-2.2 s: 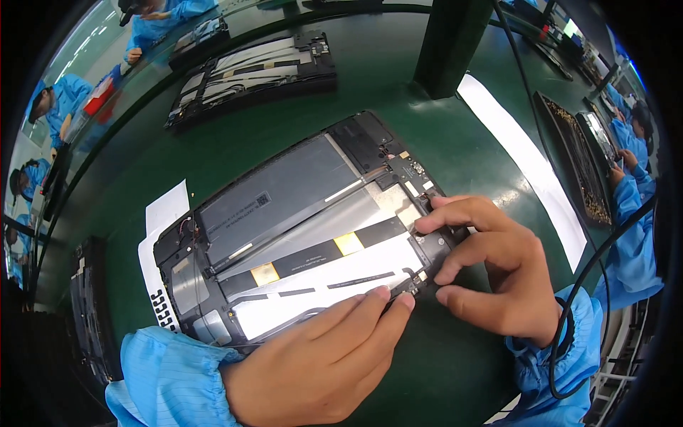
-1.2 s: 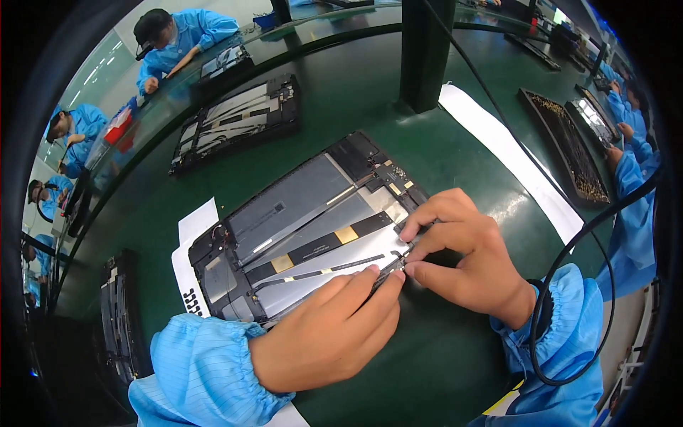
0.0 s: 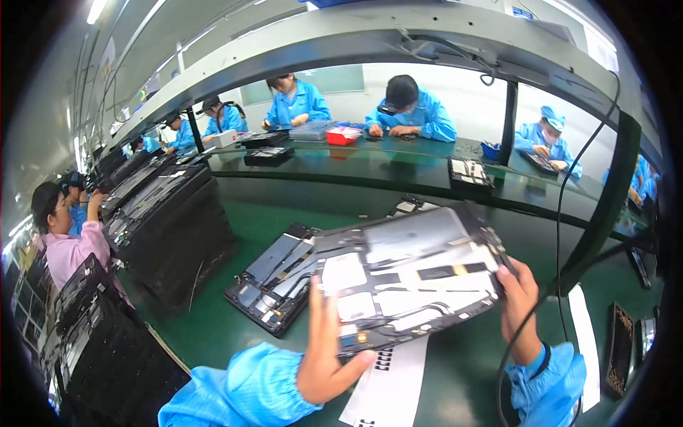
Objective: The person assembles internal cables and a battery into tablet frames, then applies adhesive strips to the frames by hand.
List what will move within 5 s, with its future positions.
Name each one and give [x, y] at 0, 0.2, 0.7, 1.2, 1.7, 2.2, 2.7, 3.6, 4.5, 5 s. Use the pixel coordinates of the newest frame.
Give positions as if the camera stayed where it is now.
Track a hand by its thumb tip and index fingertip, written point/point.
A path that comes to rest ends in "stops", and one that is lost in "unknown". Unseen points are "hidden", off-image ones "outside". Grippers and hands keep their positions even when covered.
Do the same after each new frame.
open black tablet frame with battery: [411, 275] [302, 266] [277, 273] stops
open black tablet frame with battery: [414, 208] [414, 208] [414, 208] [416, 220] [427, 226] [492, 313] [476, 321] [474, 326] stops
left hand: [369, 355]/[330, 290] [291, 340]/[246, 298] [275, 330]/[240, 302] [398, 249]/[388, 229] [400, 230]/[377, 211] [388, 370]/[396, 340] [389, 367]/[396, 348] [416, 390]/[436, 377] [433, 388]/[445, 383] [432, 388]/[439, 384]
right hand: [497, 270]/[495, 258] [384, 229]/[381, 223] [334, 233]/[339, 226] [443, 256]/[446, 244] [466, 227]/[477, 234] [553, 310]/[552, 301] [409, 314]/[413, 316] [481, 375]/[481, 373] [473, 376]/[475, 373] [476, 379]/[480, 370]

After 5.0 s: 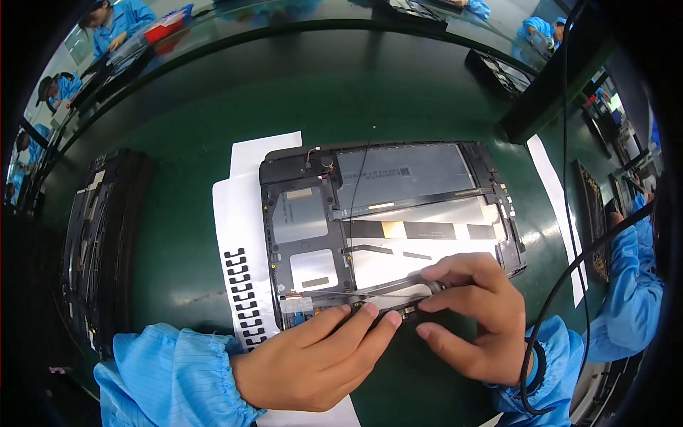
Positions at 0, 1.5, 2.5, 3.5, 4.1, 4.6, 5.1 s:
open black tablet frame with battery: [390, 226] [405, 222] [405, 222] [410, 214] [421, 214] [428, 214] [431, 221]
left hand: [357, 353]/[367, 339] [281, 415]/[306, 394] [277, 410]/[296, 389] [417, 351]/[443, 322] [436, 331]/[455, 311] [439, 326]/[452, 308] [353, 325]/[391, 276]
right hand: [426, 325]/[431, 313] outside/[367, 421] outside [494, 293]/[500, 288] [497, 297]/[503, 286] [495, 289]/[502, 286] [508, 239]/[512, 225]

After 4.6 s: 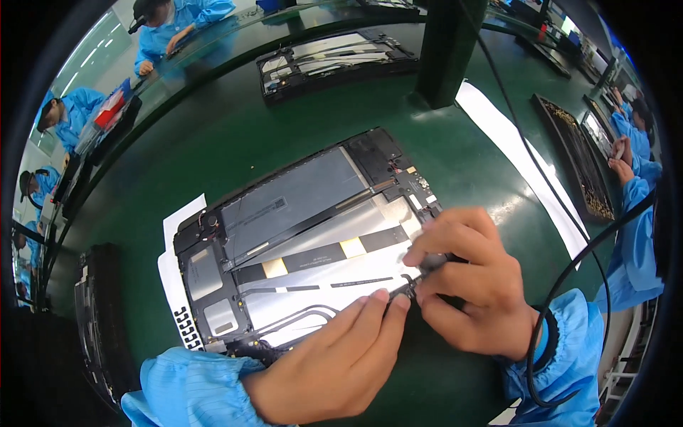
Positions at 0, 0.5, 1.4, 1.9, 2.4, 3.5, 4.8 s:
open black tablet frame with battery: [309, 243] [321, 242] [88, 330] [96, 331] [92, 325] stops
open black tablet frame with battery: [336, 62] [336, 62] [336, 62] [336, 62] [289, 79] [359, 196] [246, 295]
left hand: [370, 347]/[379, 327] [267, 358]/[250, 322] [128, 404]/[103, 391] [143, 383]/[113, 379] [152, 301]/[95, 261] [272, 392]/[248, 355] [236, 382]/[217, 354]
right hand: [430, 296]/[433, 294] [444, 230]/[447, 212] [77, 228]/[93, 215] [89, 238]/[100, 230] [260, 90]/[281, 92] [464, 181]/[464, 167] [290, 323]/[304, 319]

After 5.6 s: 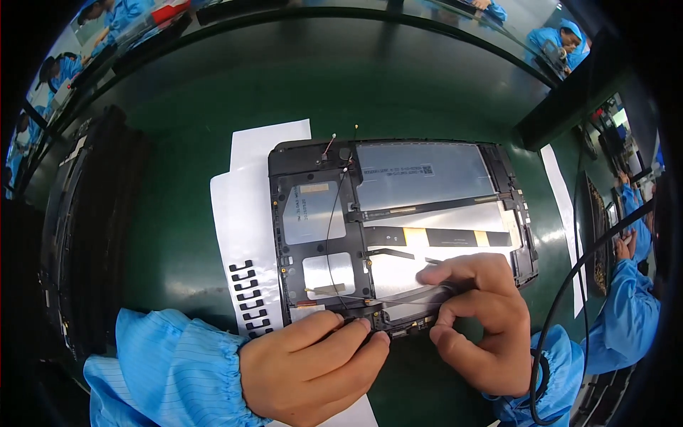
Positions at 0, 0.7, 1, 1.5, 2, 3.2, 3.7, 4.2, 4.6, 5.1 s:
open black tablet frame with battery: [397, 230] [403, 231] [406, 231] [410, 244] [410, 244] [416, 213] [418, 214] [420, 216] [416, 212] [403, 206]
left hand: [353, 360]/[373, 352] [366, 361]/[378, 349] [370, 361]/[382, 350] [274, 343]/[295, 324] [246, 322]/[257, 303] [441, 339]/[460, 319] [450, 335]/[471, 318] [447, 332]/[463, 318] [443, 334]/[466, 313] [416, 334]/[477, 308]
right hand: [442, 333]/[446, 326] [435, 339]/[445, 325] [435, 342]/[445, 328] [413, 358]/[411, 353] [281, 367]/[293, 371] [504, 303]/[509, 298] [506, 306]/[511, 301] [501, 307]/[506, 297] [502, 292]/[510, 291] [511, 265]/[519, 259]

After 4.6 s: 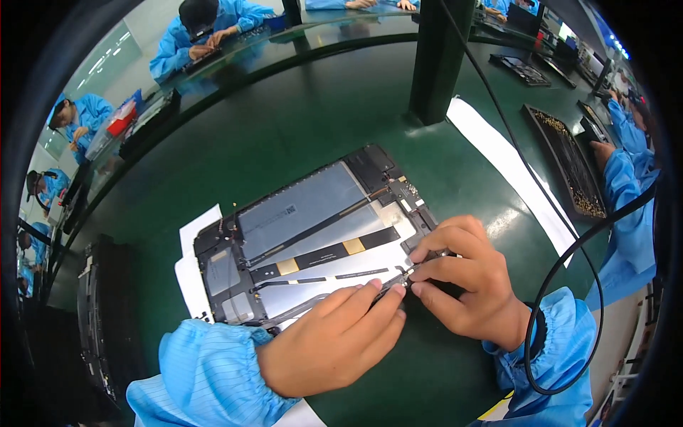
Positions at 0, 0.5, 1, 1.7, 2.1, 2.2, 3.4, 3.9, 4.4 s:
open black tablet frame with battery: [315, 240] [313, 242] [296, 244] [81, 342] [85, 333] [105, 321] [97, 328] [102, 321] hidden
left hand: [370, 339]/[386, 315] [335, 344]/[366, 311] [241, 331]/[201, 280] [122, 396]/[98, 385] [125, 394]/[97, 383] [113, 401]/[92, 395] [82, 332]/[97, 310] unknown
right hand: [427, 283]/[427, 281] [431, 252]/[436, 243] [404, 200]/[409, 198] [79, 220]/[94, 222] [95, 212]/[110, 218] [94, 221]/[106, 217] [104, 253]/[127, 225] [101, 262]/[127, 232] [111, 254]/[133, 216]

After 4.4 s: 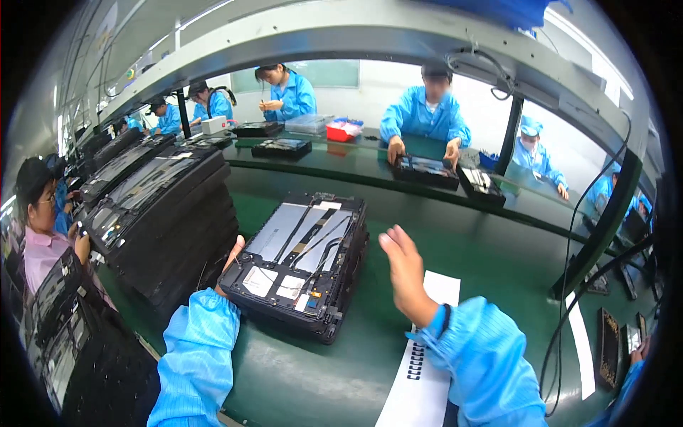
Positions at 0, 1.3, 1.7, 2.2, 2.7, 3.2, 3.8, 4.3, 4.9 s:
open black tablet frame with battery: [596, 283] [596, 283] [596, 283] [596, 283] [596, 283] [596, 283] [544, 267] [540, 266] [501, 259]
right hand: [380, 240]/[390, 230] [552, 374]/[534, 366] [504, 293]/[506, 284] [488, 321]/[495, 307] [508, 329]/[514, 321] [542, 335]/[543, 332] [528, 264]/[531, 264] [525, 263]/[529, 261] [464, 244]/[470, 240]

